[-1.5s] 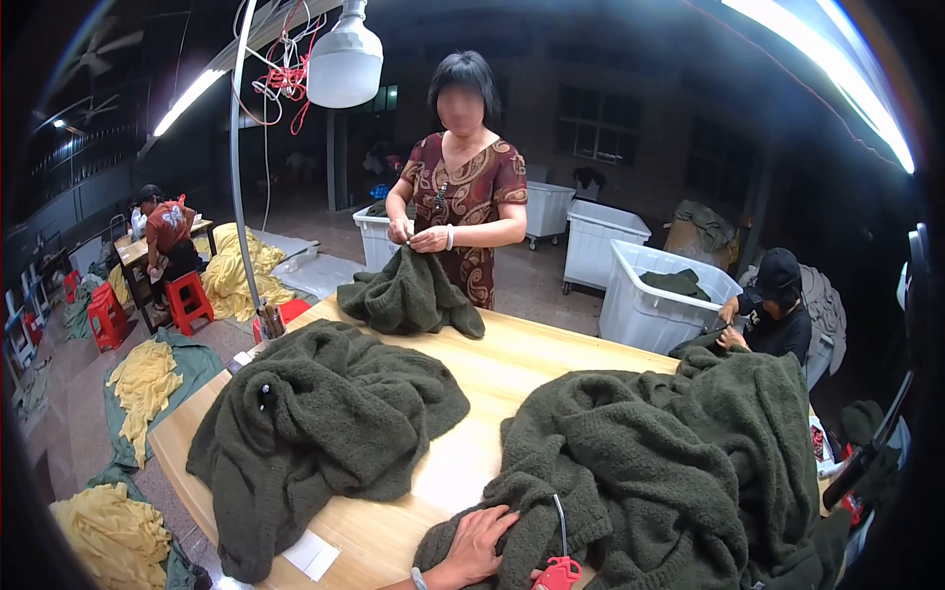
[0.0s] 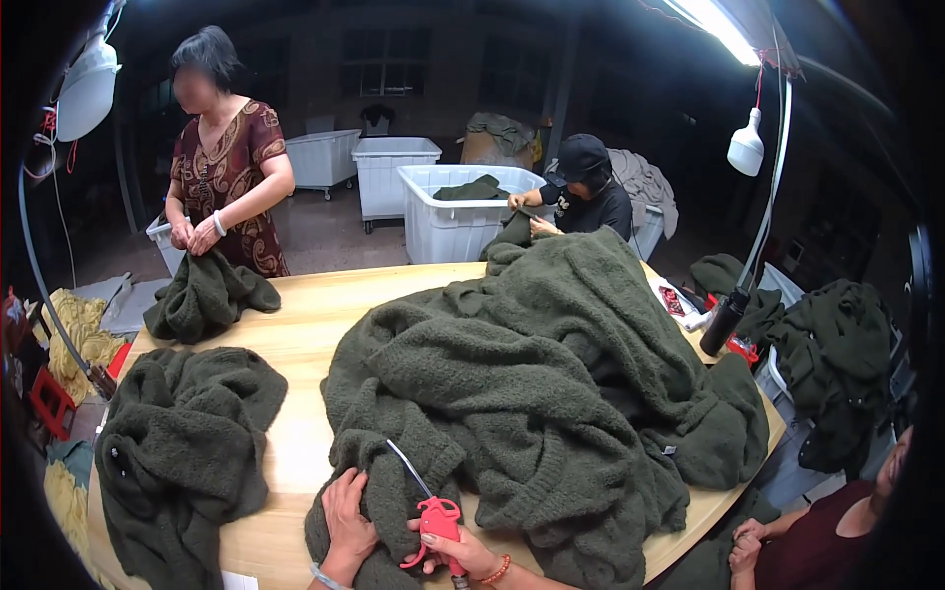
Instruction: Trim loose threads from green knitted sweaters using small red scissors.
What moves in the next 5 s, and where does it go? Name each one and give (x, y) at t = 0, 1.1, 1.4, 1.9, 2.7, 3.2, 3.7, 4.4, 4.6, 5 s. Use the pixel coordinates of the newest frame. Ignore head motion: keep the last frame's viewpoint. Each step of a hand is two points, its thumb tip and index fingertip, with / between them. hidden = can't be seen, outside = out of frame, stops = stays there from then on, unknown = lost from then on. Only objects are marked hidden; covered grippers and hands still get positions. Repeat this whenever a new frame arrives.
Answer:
red air blow gun: (437, 525) (435, 526) (440, 524) (450, 489) (464, 509) (497, 500) (443, 351) (450, 457) (443, 464) (455, 486)
green knitted buttoned sweater: (381, 465) (381, 465) (381, 465) (381, 465) (390, 492) (329, 556) (303, 464) (360, 531) (375, 561) (370, 555)
left hand: (383, 505)/(362, 477) (383, 504)/(361, 476) (386, 504)/(364, 475) (395, 498)/(379, 464) (392, 500)/(383, 474) (199, 584)/(199, 562) (174, 431)/(153, 393) outside/(382, 582) outside/(389, 585) (395, 519)/(388, 501)
right hand: (427, 538)/(406, 526) (425, 537)/(405, 526) (428, 538)/(408, 527) (447, 529)/(448, 501) (450, 522)/(445, 501) (475, 520)/(457, 500) (414, 367)/(408, 354) (436, 475)/(429, 460) (433, 484)/(425, 472) (439, 503)/(428, 491)

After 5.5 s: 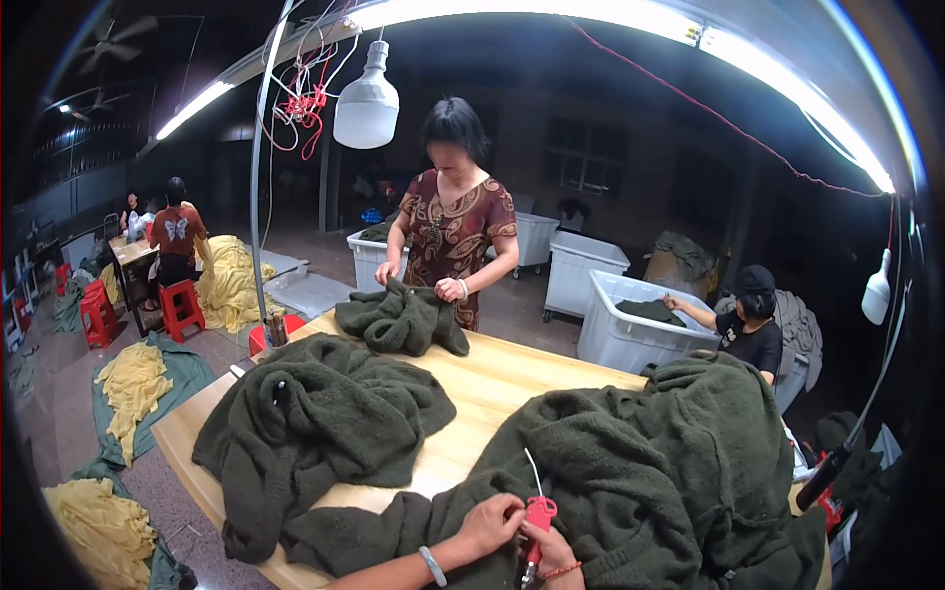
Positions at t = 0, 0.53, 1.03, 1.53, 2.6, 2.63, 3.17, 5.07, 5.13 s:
red air blow gun: (539, 516) (544, 524) (547, 523) (545, 522) (542, 522) (543, 523) (533, 524) outside outside
green knitted buttoned sweater: (450, 531) (447, 502) (445, 499) (448, 498) (450, 494) (452, 494) (505, 501) outside outside
left hand: (523, 512)/(520, 508) (514, 501)/(512, 500) (516, 502)/(514, 501) (515, 502)/(513, 501) (512, 502)/(512, 500) (512, 502)/(512, 500) (502, 501)/(502, 501) (485, 537)/(501, 506) (478, 556)/(495, 526)
right hand: (526, 525)/(521, 522) (528, 526)/(520, 516) (530, 527)/(524, 518) (534, 525)/(528, 515) (530, 526)/(523, 517) (531, 527)/(524, 518) (524, 527)/(513, 516) outside outside

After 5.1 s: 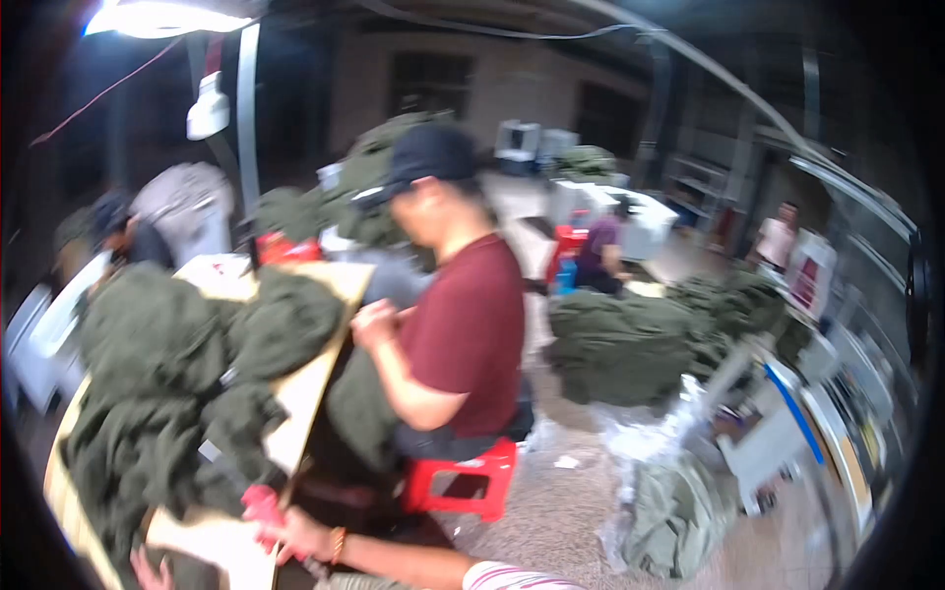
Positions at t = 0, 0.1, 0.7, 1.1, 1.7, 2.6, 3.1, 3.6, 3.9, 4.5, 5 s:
red air blow gun: (263, 509) (275, 506) (271, 512) (265, 551) (267, 554) (272, 552) (271, 550) (262, 549) (244, 548) (229, 551) (233, 547)
green knitted buttoned sweater: (170, 568) (170, 568) (126, 578) (132, 567) (136, 574) (137, 569) (137, 573) (130, 567) (127, 566) (136, 570) (138, 569)
left hand: (170, 560)/(141, 538) (180, 570)/(152, 548) outside/(202, 587) (214, 572)/(197, 560) (222, 582)/(213, 566) (247, 580)/(237, 562) (249, 579)/(241, 563) (216, 566)/(201, 549) (211, 565)/(203, 555) (192, 558)/(166, 539) (204, 561)/(184, 544)
right hand: (256, 534)/(244, 522) (271, 524)/(259, 515) (271, 529)/(263, 521) (271, 564)/(267, 554) (273, 565)/(271, 550) (278, 566)/(279, 549) (278, 564)/(278, 549) (268, 560)/(265, 545) (251, 561)/(246, 546) (235, 560)/(237, 545) (238, 558)/(239, 545)

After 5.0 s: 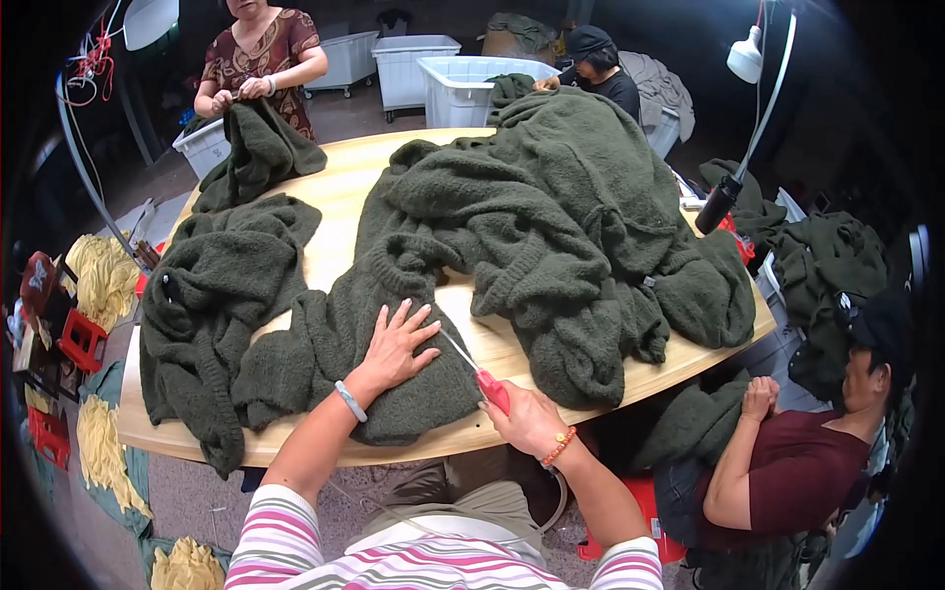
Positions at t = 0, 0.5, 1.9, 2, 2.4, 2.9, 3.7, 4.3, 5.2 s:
red air blow gun: (492, 391) (521, 402) (482, 368) (474, 357) (390, 327) (545, 327) (489, 356) (469, 372) (468, 355)
green knitted buttoned sweater: (381, 317) (386, 339) (329, 360) (325, 362) (312, 370) (319, 352) (350, 374) (361, 366) (348, 359)
left hand: (434, 354)/(435, 326) (424, 306)/(422, 294) (211, 365)/(198, 337) (218, 370)/(200, 336) (197, 349)/(198, 341) (222, 241)/(231, 240) (337, 310)/(358, 308) (345, 309)/(350, 312) (380, 315)/(394, 314)
right hand: (487, 405)/(497, 393) (509, 415)/(517, 409) (470, 384)/(474, 378) (462, 377)/(461, 362) (389, 352)/(388, 338) (520, 361)/(508, 340) (475, 375)/(472, 360) (458, 389)/(458, 378) (456, 376)/(451, 356)

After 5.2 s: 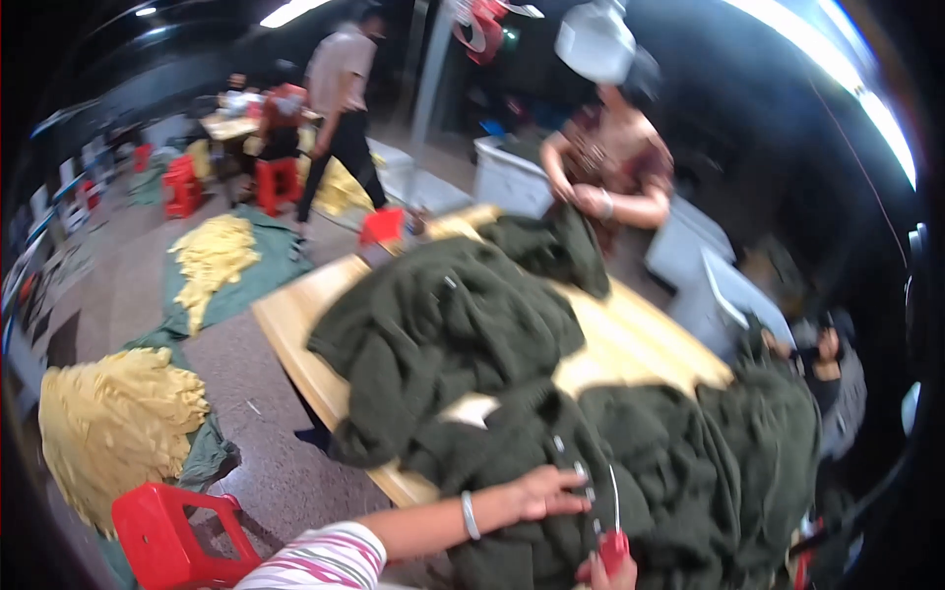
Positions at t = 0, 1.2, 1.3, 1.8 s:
red air blow gun: (611, 550) outside outside outside
green knitted buttoned sweater: (524, 479) (535, 499) (532, 498) (527, 495)
left hand: (580, 474)/(586, 479) (585, 509)/(587, 517) (582, 506)/(585, 515) (574, 505)/(578, 512)
right hand: (592, 557)/(599, 541) outside/(604, 583) outside outside

